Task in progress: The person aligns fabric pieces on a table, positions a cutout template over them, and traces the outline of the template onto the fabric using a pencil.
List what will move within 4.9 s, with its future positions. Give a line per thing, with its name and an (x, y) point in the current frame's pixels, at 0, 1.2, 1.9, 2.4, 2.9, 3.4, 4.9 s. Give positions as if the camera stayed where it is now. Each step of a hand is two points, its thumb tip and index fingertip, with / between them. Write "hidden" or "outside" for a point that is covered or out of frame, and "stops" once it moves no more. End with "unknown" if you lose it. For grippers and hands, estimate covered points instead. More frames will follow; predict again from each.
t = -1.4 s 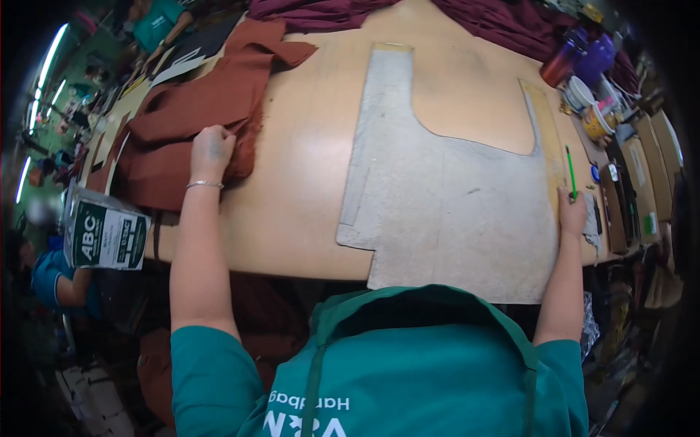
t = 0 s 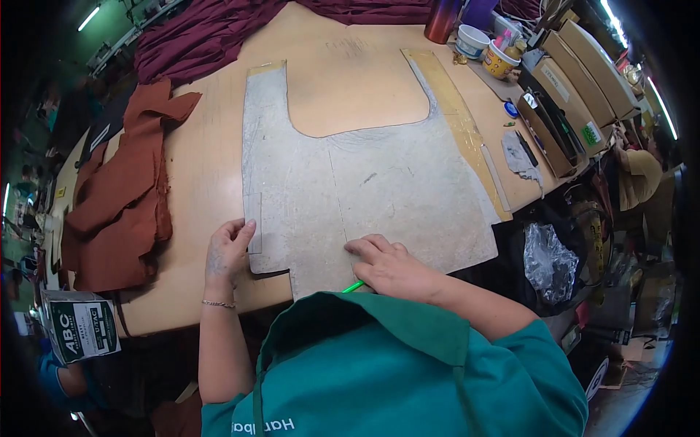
grey U-shaped template with yellow tape: (366, 186) (406, 109) (326, 198) (324, 189) (317, 174) (326, 179) (512, 88)
green pencil: (353, 287) (593, 194) (336, 165) (330, 148) (419, 136) (454, 140) hidden
left hand: (252, 224)/(245, 221) (271, 171)/(263, 153) (308, 191)/(287, 165) (304, 169)/(286, 142) (214, 217)/(186, 204) (234, 227)/(211, 215) (265, 192)/(253, 173)
right hand: (361, 295)/(369, 274) (542, 161)/(549, 157) (371, 153)/(357, 142) (364, 139)/(348, 123) (446, 142)/(436, 125) (460, 153)/(465, 151) (621, 46)/(619, 44)

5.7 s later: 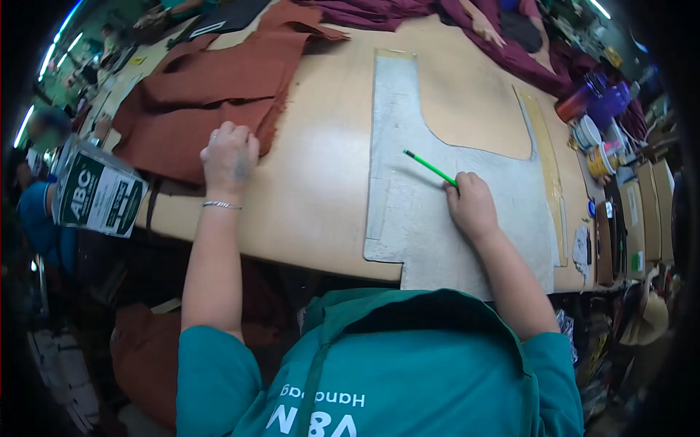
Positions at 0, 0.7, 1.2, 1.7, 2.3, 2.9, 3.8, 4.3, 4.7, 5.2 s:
grey U-shaped template with yellow tape: (470, 202) (464, 179) stops
green pencil: (431, 168) (435, 170) (435, 171) (434, 170) (434, 169) (434, 169) (434, 168) (435, 168) (435, 169) (397, 151)
left hand: (251, 135)/(245, 135) (238, 137)/(231, 133) (253, 133)/(248, 128) (244, 136)/(239, 137) (252, 134)/(235, 140) (233, 136)/(235, 131) (259, 125)/(250, 125) (257, 119)/(249, 121) (256, 109)/(237, 117) (243, 100)/(237, 110)

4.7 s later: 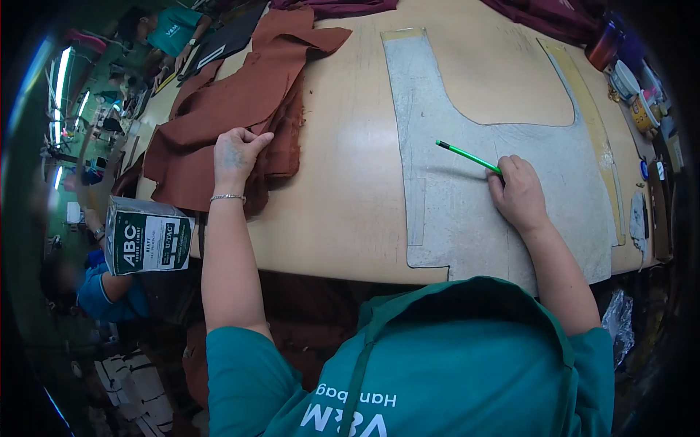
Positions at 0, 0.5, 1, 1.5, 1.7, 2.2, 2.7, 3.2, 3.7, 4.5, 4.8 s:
green pencil: (470, 157) (425, 146) (233, 61) (316, 6) outside (671, 219) (663, 199) hidden (670, 232) (630, 205) (610, 206)
rust-brown U-shaped fabric piece: (227, 107) (221, 116) (219, 123) (254, 106) (339, 110) (524, 171) (523, 159) (537, 192) outside (476, 172) (476, 182)
left hand: (270, 135)/(254, 146) (254, 130)/(252, 141) (229, 154)/(197, 144) (196, 148)/(175, 145) (193, 143)/(176, 140) (193, 145)/(188, 151) (450, 180)/(426, 148) (471, 149)/(465, 141) outside (370, 199)/(339, 174) (372, 224)/(347, 179)
right hand: (494, 175)/(503, 174) (445, 159)/(459, 161) (232, 91)/(241, 101) (312, 37)/(315, 53) (475, 57)/(459, 58) (656, 215)/(653, 211) (648, 201)/(648, 194) (669, 254)/(671, 243) unknown

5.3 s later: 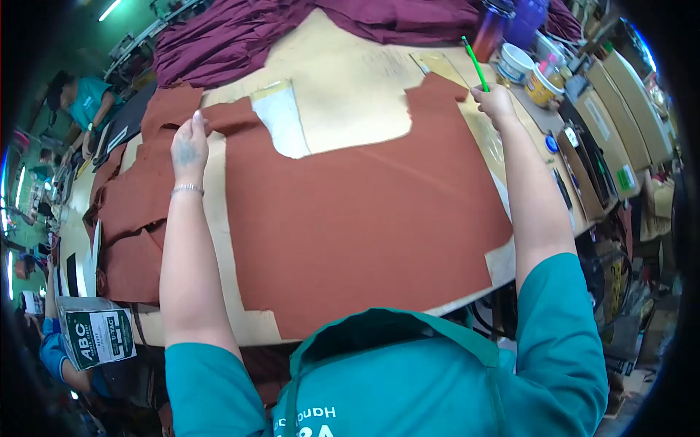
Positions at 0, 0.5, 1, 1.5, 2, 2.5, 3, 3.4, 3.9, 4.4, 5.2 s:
grey U-shaped template with yellow tape: (282, 120) (282, 120) (282, 120) (282, 120) (527, 175) (546, 62) (573, 85) (573, 91) (584, 92) (592, 117) (555, 140)
green pencil: (476, 64) (425, 62) (426, 37) (518, 159) (579, 150) (646, 117) hidden (671, 204) hidden hidden (675, 246)
rust-brown U-shaped fabric piece: (361, 224) (365, 227) (363, 217) (363, 217) (365, 212) (356, 232) (379, 214) (376, 209) (346, 207) (356, 199) (347, 178)
left hand: (200, 113)/(204, 121) (237, 109)/(229, 105) (253, 118)/(236, 103) (286, 260)/(260, 237) (289, 245)/(250, 220) (327, 237)/(288, 200) (430, 100)/(419, 92) (428, 94)/(395, 67) (445, 137)/(418, 110) (408, 105)/(397, 94) (390, 225)/(371, 177)
right hand: (471, 90)/(473, 94) (436, 80)/(439, 74) (439, 51)/(445, 45) (515, 178)/(526, 180) (556, 183)/(553, 162) (617, 108)/(623, 98) (651, 162)/(657, 160) (656, 188)/(661, 182) (668, 194)/(669, 180) (669, 225)/(667, 207) (654, 247)/(652, 224)

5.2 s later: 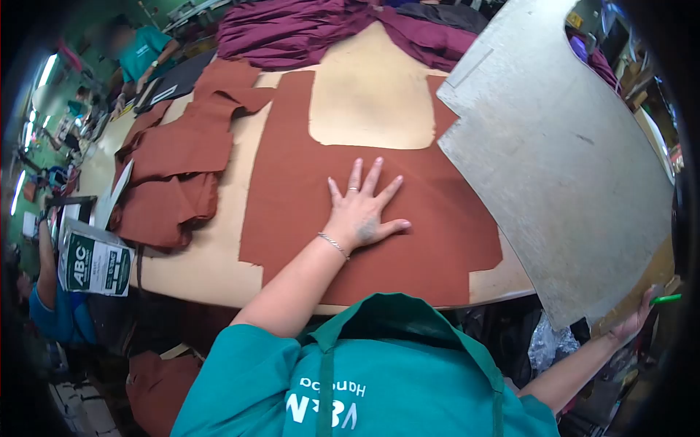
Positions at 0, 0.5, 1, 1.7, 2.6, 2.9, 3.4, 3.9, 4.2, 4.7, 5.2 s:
grey U-shaped template with yellow tape: (558, 169) (414, 211) (369, 206) (378, 208) (367, 215) (393, 195) (376, 198) (375, 206) (379, 204) (388, 202) (381, 199)
green pencil: (667, 298) (594, 239) (487, 175) (497, 229) (491, 223) (523, 192) (502, 205) (508, 213) (501, 214) (513, 204) (510, 206)
left hand: (404, 225)/(397, 179) (268, 132)/(296, 129) (266, 191)/(249, 169) (270, 264)/(258, 232) (257, 238)/(245, 226) (286, 219)/(270, 205) (271, 223)/(255, 211) (268, 226)/(254, 212) (271, 228)/(254, 211) (273, 222)/(260, 213) (275, 227)/(260, 207)
right hand: (646, 297)/(647, 275) (568, 252)/(570, 237) (479, 199)/(493, 190) (496, 259)/(508, 229) (478, 252)/(499, 240) (502, 225)/(519, 216) (487, 237)/(509, 225) (496, 247)/(515, 236) (496, 236)/(511, 229) (505, 230)/(515, 227) (492, 235)/(510, 229)

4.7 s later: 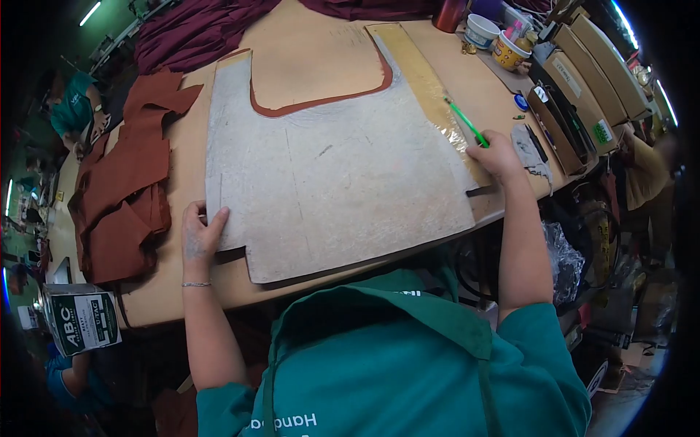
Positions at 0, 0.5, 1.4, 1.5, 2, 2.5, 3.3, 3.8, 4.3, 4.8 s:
grey U-shaped template with yellow tape: (339, 160) (331, 158) (330, 150) (328, 141) (334, 145) (307, 152) (307, 152) (329, 146) (329, 146) (313, 149)
green pencil: (467, 123) (465, 127) (460, 112) (457, 107) (456, 119) (458, 118) (455, 120) (455, 125) (460, 135) (469, 128)
left hand: (225, 211)/(211, 207) (227, 215)/(209, 201) (217, 204)/(202, 195) (217, 193)/(202, 188) (216, 208)/(206, 198) (211, 204)/(204, 199) (218, 203)/(202, 195) (222, 212)/(204, 194) (224, 224)/(204, 197) (224, 224)/(204, 197)
right hand: (467, 151)/(477, 146) (455, 159)/(472, 150) (453, 145)/(462, 137) (450, 137)/(460, 128) (453, 150)/(468, 134) (456, 146)/(466, 141) (456, 146)/(467, 140) (453, 152)/(472, 152) (461, 161)/(477, 138) (462, 159)/(469, 148)

